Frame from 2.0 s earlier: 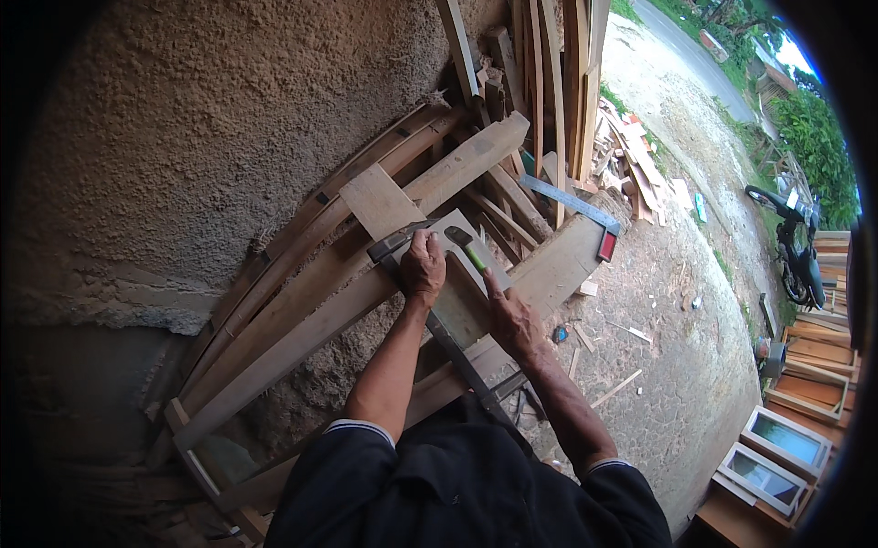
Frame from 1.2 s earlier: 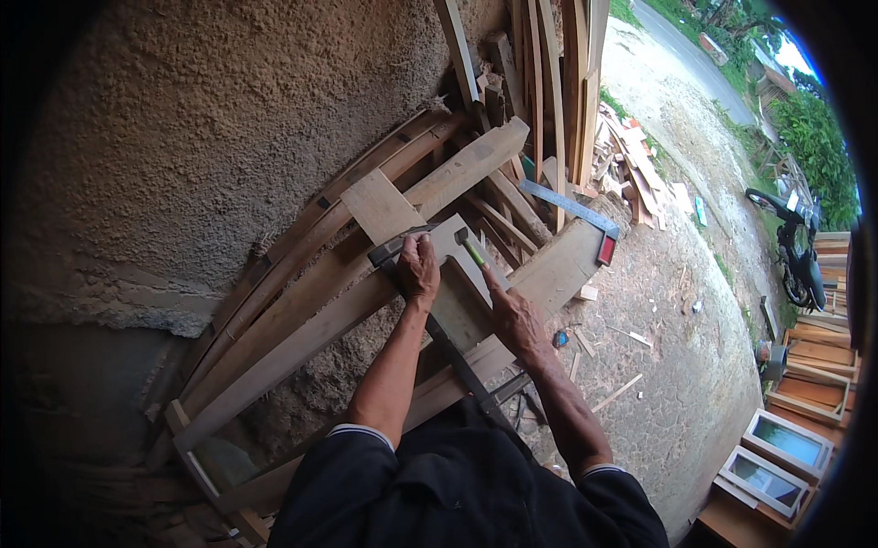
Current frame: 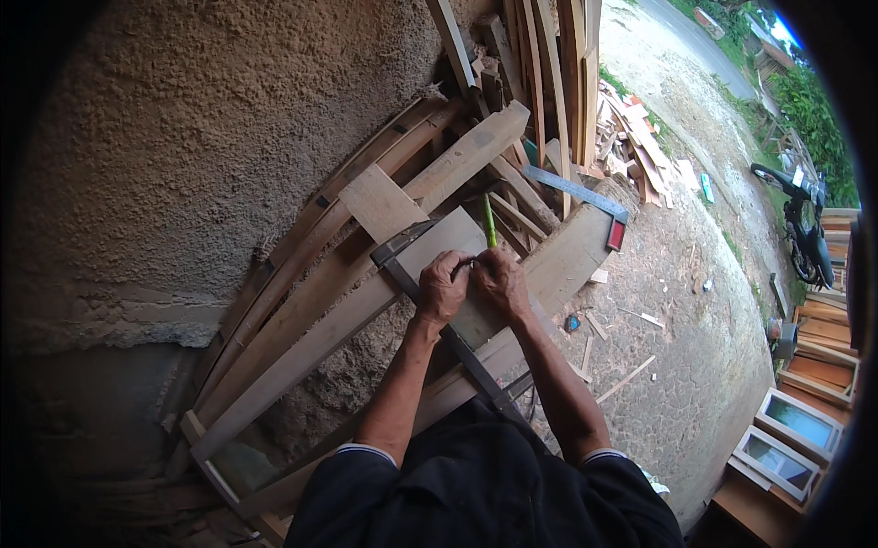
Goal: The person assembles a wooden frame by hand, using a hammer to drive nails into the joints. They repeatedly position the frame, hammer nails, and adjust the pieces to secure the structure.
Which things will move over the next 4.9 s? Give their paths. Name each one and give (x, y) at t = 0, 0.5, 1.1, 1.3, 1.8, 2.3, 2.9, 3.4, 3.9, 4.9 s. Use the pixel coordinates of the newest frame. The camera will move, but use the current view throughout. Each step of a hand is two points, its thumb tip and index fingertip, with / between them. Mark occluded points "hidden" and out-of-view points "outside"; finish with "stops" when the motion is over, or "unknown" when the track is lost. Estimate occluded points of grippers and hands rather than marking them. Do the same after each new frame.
green-handled hammer: (490, 223) (500, 239) (511, 249) (495, 244) (481, 242) (477, 245) (478, 244) (479, 250) (575, 257) (575, 275)
small metal nail: (469, 260) (447, 232) hidden hidden hidden hidden hidden hidden hidden hidden
left hand: (465, 263)/(468, 256) (448, 234)/(448, 231) (451, 235)/(450, 233) (453, 237)/(452, 234) (454, 236)/(452, 234) (446, 235)/(446, 230) (445, 235)/(444, 230) (447, 237)/(446, 232) (450, 233)/(444, 221) (547, 352)/(546, 320)
right hand: (476, 265)/(479, 259) (492, 282)/(490, 264) (506, 296)/(505, 274) (507, 293)/(506, 258) (507, 295)/(495, 255) (506, 294)/(494, 253) (506, 292)/(494, 252) (508, 294)/(493, 256) (570, 284)/(581, 262) (557, 386)/(547, 373)

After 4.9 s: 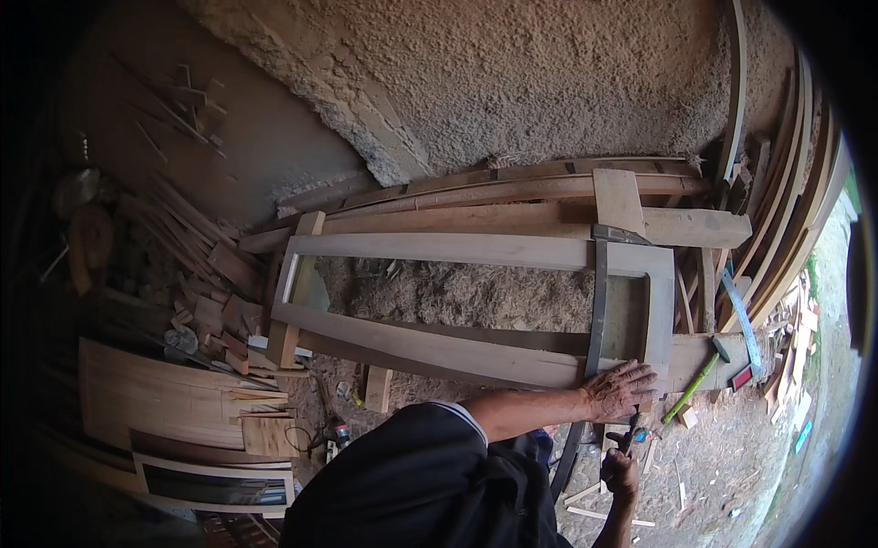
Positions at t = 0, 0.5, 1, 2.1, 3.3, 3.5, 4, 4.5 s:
long metal bar clamp: (593, 363) (599, 364) (579, 407) (557, 408) (570, 406) (603, 396) (683, 342) (685, 323)
left hand: (632, 415)/(654, 391) (641, 405)/(656, 392) (632, 407)/(650, 392) (583, 371)/(584, 391) (597, 370)/(597, 387) (628, 357)/(633, 378) (572, 381)/(579, 381) (441, 373)/(451, 387)
right hand: (611, 451)/(610, 437) (614, 445)/(620, 433) (611, 444)/(632, 433) (600, 437)/(624, 421) (614, 478)/(636, 467) (579, 483)/(602, 472) (679, 390)/(685, 391) (687, 380)/(697, 371)

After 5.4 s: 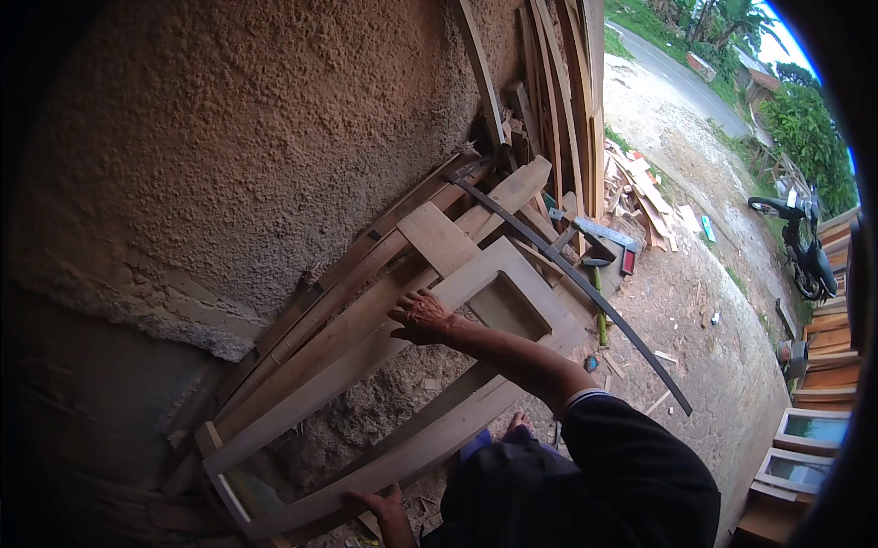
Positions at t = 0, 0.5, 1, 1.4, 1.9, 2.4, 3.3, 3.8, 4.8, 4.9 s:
rectangular wooden frame: (398, 385) (423, 401) (391, 512) outside (346, 350) (396, 377) (420, 378) (412, 376) (399, 380) (399, 383)
long metal bar clamp: (565, 267) (565, 267) (565, 267) (565, 267) (565, 267) (565, 267) (565, 267) (576, 295) (554, 280) (556, 281)
left hand: (340, 494)/(356, 473) (343, 510)/(354, 479) outside/(298, 540) outside (200, 438)/(198, 418) (313, 369)/(299, 381) (332, 353)/(324, 362) (532, 379)/(529, 340) (504, 395)/(492, 362) (506, 400)/(495, 367)
right hand: (395, 337)/(393, 315) (413, 348)/(416, 334) (516, 516)/(504, 474) outside/(442, 533) (527, 363)/(504, 327) (498, 378)/(490, 384) (497, 384)/(496, 389) (614, 337)/(617, 330) (604, 320)/(613, 328) (605, 324)/(614, 333)

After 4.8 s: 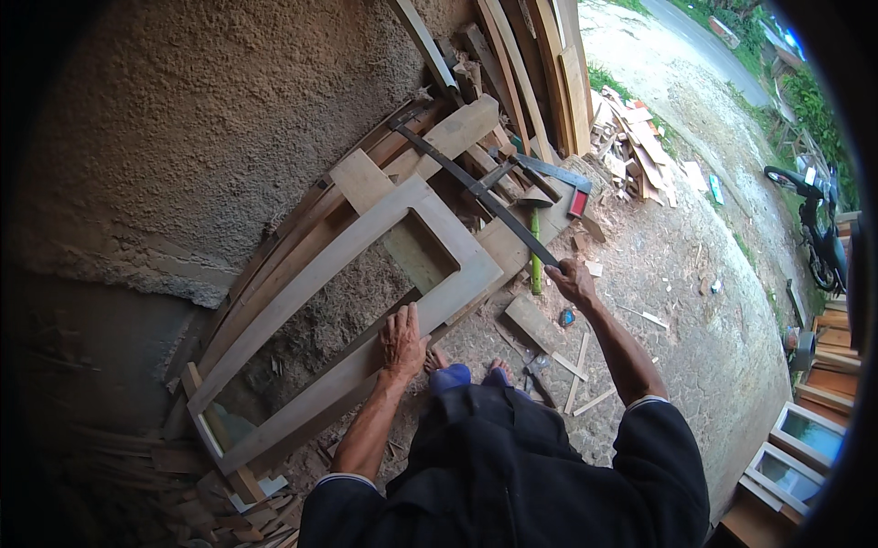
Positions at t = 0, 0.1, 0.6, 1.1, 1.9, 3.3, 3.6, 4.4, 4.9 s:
long metal bar clamp: (514, 225) (514, 226) (488, 291) (466, 330) (461, 351) (457, 358) stops
left hand: (428, 339)/(411, 303) (429, 345)/(414, 309) (465, 288)/(488, 291) (463, 312)/(472, 316) (467, 335)/(476, 349) (449, 323)/(458, 334) (447, 324)/(461, 335) (475, 350)/(454, 354) (522, 309)/(504, 305)
right hand: (548, 268)/(563, 278) (547, 272)/(561, 283) (534, 382)/(550, 389) (533, 431)/(547, 435) (517, 437)/(528, 439) (530, 366)/(541, 357) (539, 359)/(532, 364) (518, 359)/(528, 339) (517, 356)/(529, 340)

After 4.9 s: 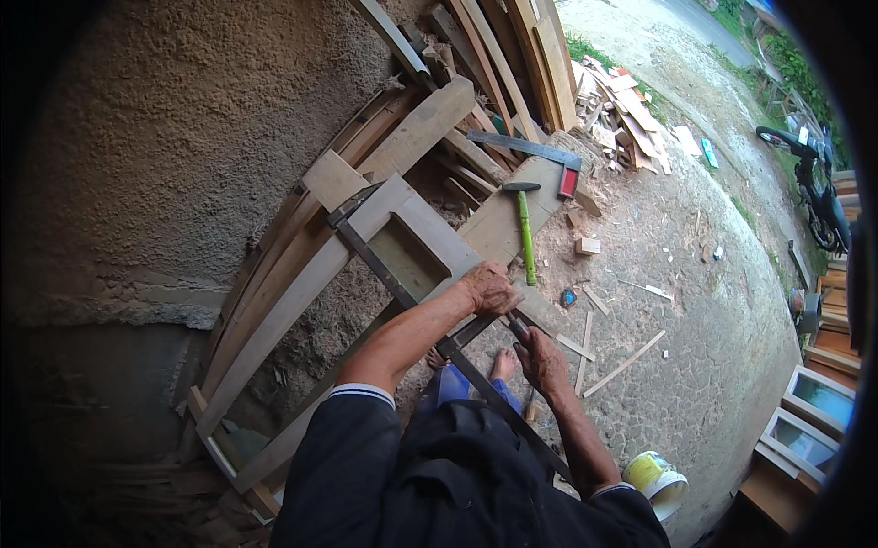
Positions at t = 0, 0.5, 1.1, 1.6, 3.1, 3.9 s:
left hand: (519, 301)/(499, 298) (519, 301)/(499, 300) (524, 301)/(502, 302) (370, 195)/(358, 193) (368, 197)/(357, 202) (367, 197)/(357, 203)
right hand: (517, 351)/(529, 333) (516, 350)/(524, 338) (517, 343)/(514, 338) (517, 345)/(533, 334) (516, 345)/(526, 332) (519, 360)/(528, 359)

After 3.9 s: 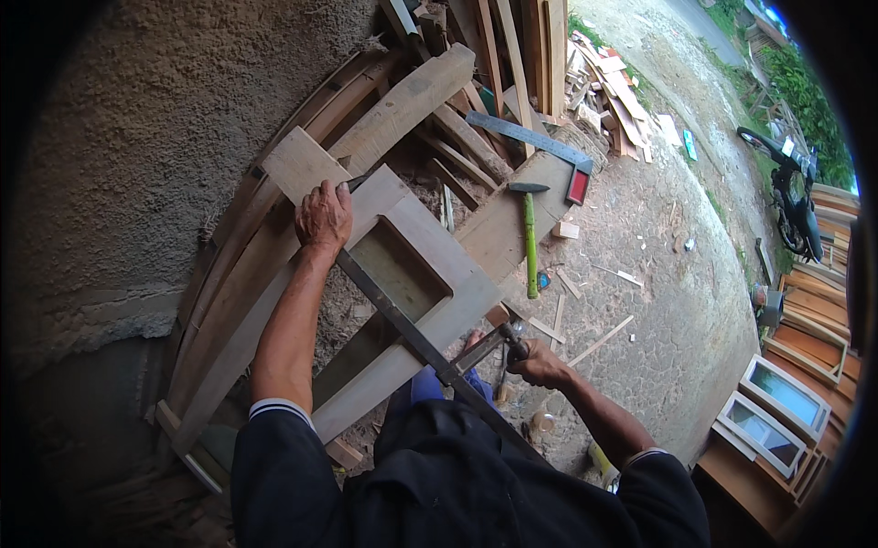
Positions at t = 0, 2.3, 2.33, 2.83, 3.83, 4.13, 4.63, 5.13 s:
green-handled hammer: (530, 237) (379, 153) (377, 148) (369, 154) (526, 232) (525, 246) stops
left hand: (343, 187)/(330, 192) (351, 193)/(344, 203) (351, 193)/(344, 204) (348, 189)/(342, 198) (333, 177)/(322, 186) (340, 182)/(325, 187) (343, 188)/(326, 194) (336, 181)/(322, 174)
right hand: (513, 370)/(523, 369) (388, 148)/(380, 145) (386, 142)/(377, 138) (394, 164)/(369, 152) (519, 246)/(530, 230) (516, 284)/(535, 264) (517, 351)/(522, 347) (503, 353)/(530, 321)

